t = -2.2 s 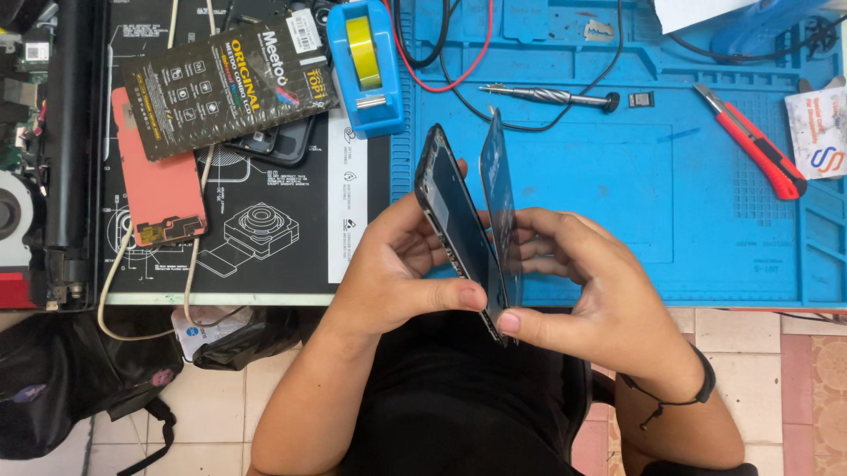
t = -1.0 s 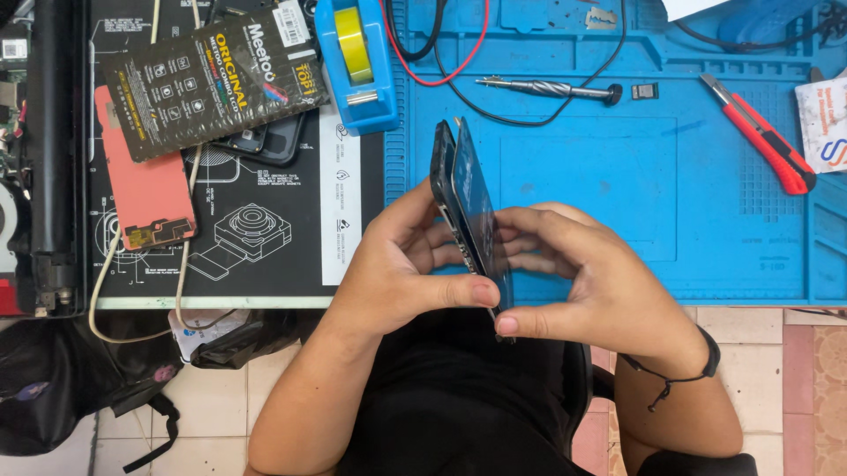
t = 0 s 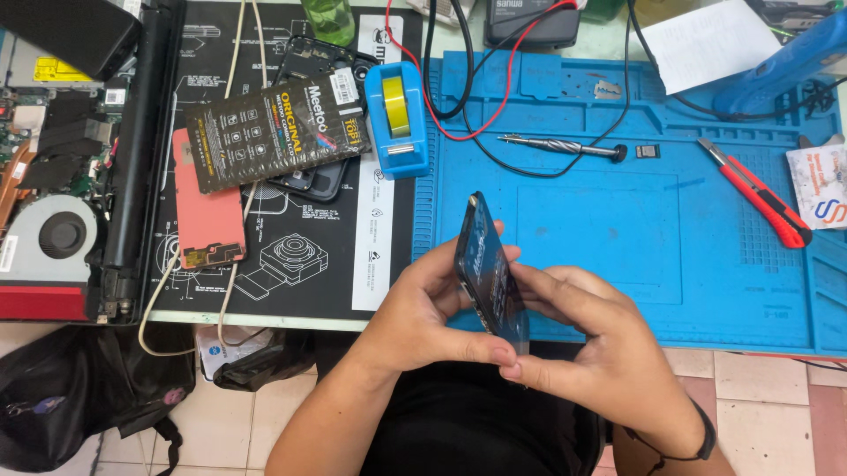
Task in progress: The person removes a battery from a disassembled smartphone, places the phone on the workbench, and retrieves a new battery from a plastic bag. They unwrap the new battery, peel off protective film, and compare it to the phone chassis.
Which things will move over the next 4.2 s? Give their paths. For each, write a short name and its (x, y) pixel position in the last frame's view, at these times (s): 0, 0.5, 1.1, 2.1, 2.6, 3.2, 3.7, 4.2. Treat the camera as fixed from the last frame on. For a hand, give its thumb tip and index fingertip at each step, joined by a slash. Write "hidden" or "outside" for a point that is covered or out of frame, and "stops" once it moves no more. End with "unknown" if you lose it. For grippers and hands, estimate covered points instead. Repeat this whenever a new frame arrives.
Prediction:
smartphone chassis: (479, 286) (436, 277) (420, 279) (423, 288) (431, 289) (432, 289) (428, 291) (416, 298)
replacement phone screen with yellow back: (495, 282) (443, 268) (427, 267) (430, 276) (438, 276) (439, 278) (434, 279) (420, 288)
left hand: (501, 355)/(496, 230) (442, 284)/(434, 205) (426, 281)/(417, 211) (430, 297)/(418, 216) (442, 294)/(418, 228) (453, 307)/(422, 229) (427, 299)/(418, 224) (412, 331)/(406, 217)
right hand: (503, 373)/(509, 265) (519, 388)/(540, 291) (512, 317)/(536, 306) (507, 327)/(554, 326) (504, 329)/(543, 320) (500, 338)/(531, 321) (498, 335)/(553, 336) (499, 355)/(552, 355)

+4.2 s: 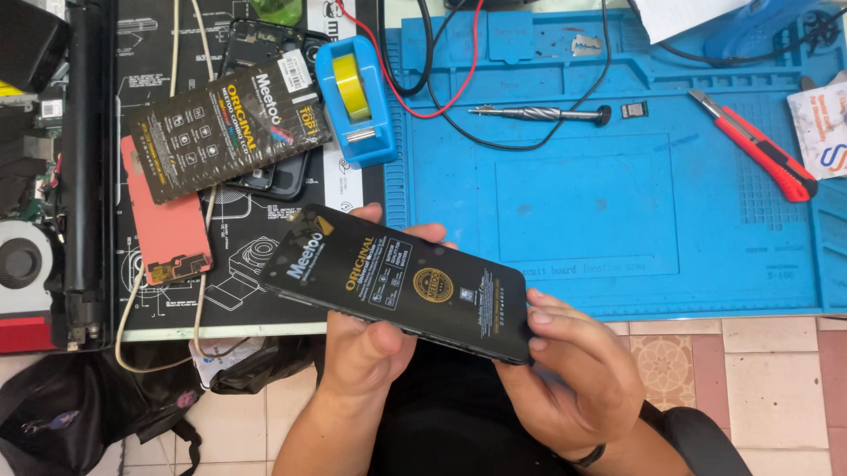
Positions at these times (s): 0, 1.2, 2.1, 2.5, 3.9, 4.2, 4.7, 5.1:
smartphone chassis: (394, 294) (415, 283) (417, 275) (427, 271) (462, 224) (450, 227) (435, 224) (429, 228)
replacement phone screen with yellow back: (397, 283) (424, 270) (451, 250) (449, 250) (491, 212) (476, 215) (458, 210) (449, 210)
left hand: (385, 333)/(378, 207) (453, 332)/(413, 214) (447, 330)/(415, 215) (458, 312)/(415, 201) (512, 300)/(412, 170) (502, 289)/(371, 174) (503, 301)/(378, 167) (492, 297)/(369, 169)
right hand: (489, 343)/(542, 339) (484, 379)/(467, 283) (494, 368)/(484, 279) (499, 357)/(487, 274) (553, 306)/(508, 260) (548, 306)/(508, 259) (539, 293)/(500, 255) (531, 288)/(497, 253)

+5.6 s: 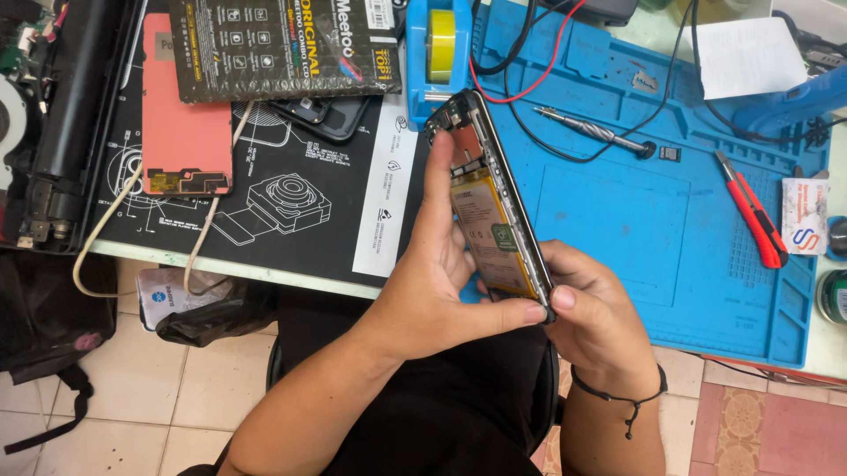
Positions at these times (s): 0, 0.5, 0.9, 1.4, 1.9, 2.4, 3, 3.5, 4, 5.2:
smartphone chassis: (492, 208) (478, 208) (466, 219) (386, 234) (322, 238) (313, 241) (352, 188) (340, 195) (333, 217) (434, 234)
replacement phone screen with yellow back: (513, 198) (501, 197) (497, 200) (561, 165) (353, 44) (304, 49) stops
left hand: (530, 312)/(440, 142) (530, 283)/(424, 146) (510, 286)/(419, 137) (380, 263)/(392, 166) (309, 286)/(342, 173) (266, 259)/(353, 164) (214, 191)/(385, 117) (250, 227)/(361, 152) (316, 311)/(321, 165) (452, 256)/(399, 171)
right hand: (560, 288)/(514, 254) (559, 290)/(510, 258) (562, 286)/(513, 254) (635, 240)/(557, 204) (448, 56)/(373, 73) (413, 82)/(398, 81) (430, 361)/(432, 365) (391, 358)/(406, 354) (411, 359)/(430, 360) (473, 366)/(509, 324)

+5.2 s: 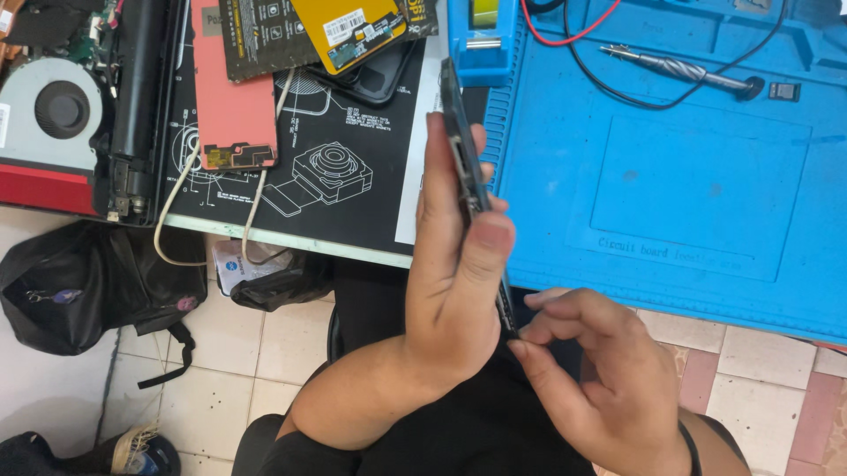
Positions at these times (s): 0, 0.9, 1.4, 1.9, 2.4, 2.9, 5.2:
smartphone chassis: (474, 198) (501, 199) (515, 194) (505, 197) (511, 202) (572, 167) (444, 173)
left hand: (493, 221)/(437, 133) (450, 180)/(500, 124) (454, 165)/(534, 136) (459, 161)/(528, 133) (508, 169)/(526, 134) (574, 148)/(580, 103) (396, 207)/(347, 152)
right hand: (521, 340)/(561, 297) (517, 355)/(541, 306) (542, 353)/(571, 301) (658, 311)/(675, 269) (645, 397)/(634, 385) (302, 291)/(299, 251) outside

